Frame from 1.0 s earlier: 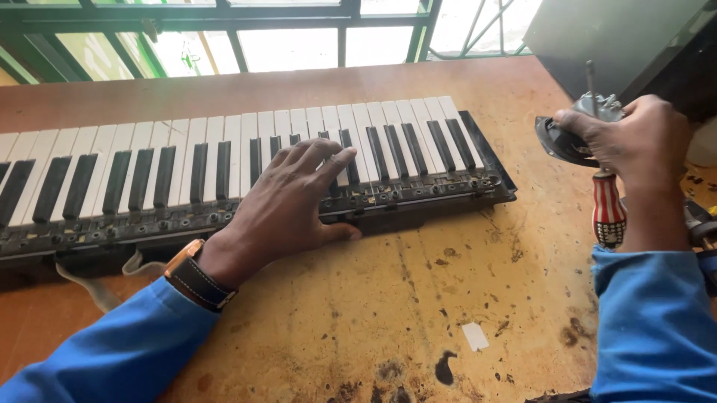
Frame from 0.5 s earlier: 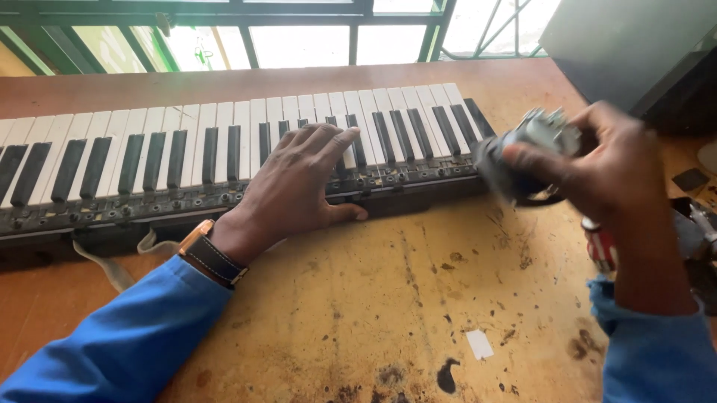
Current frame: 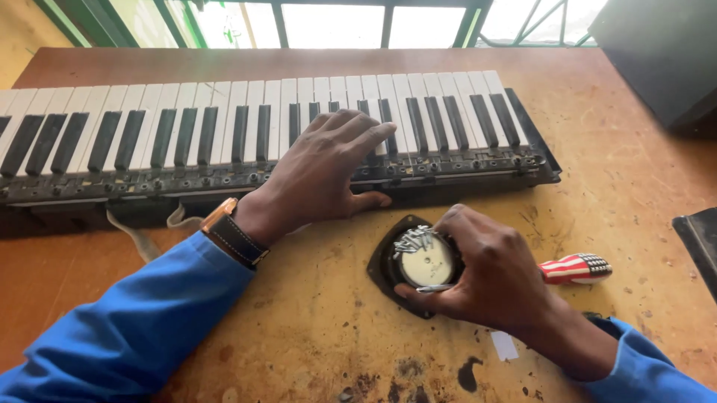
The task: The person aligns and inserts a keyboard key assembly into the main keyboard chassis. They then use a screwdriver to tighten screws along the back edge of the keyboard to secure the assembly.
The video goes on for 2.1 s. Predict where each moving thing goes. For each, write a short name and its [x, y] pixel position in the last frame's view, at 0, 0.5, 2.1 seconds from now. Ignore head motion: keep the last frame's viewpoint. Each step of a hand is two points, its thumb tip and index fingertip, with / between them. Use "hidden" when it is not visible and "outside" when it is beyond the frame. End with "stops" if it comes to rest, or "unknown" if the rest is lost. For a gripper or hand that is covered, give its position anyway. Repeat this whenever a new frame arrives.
small black speaker with screws on its magnet: [419, 264] [396, 272] [404, 283]
screwdriver with red and white handle: [542, 272] [515, 270] [571, 195]
left hand: [387, 207]/[393, 127] [413, 240]/[422, 229] [440, 243]/[473, 225]
right hand: [399, 288]/[441, 243] [500, 297]/[484, 242] [637, 165]/[641, 124]

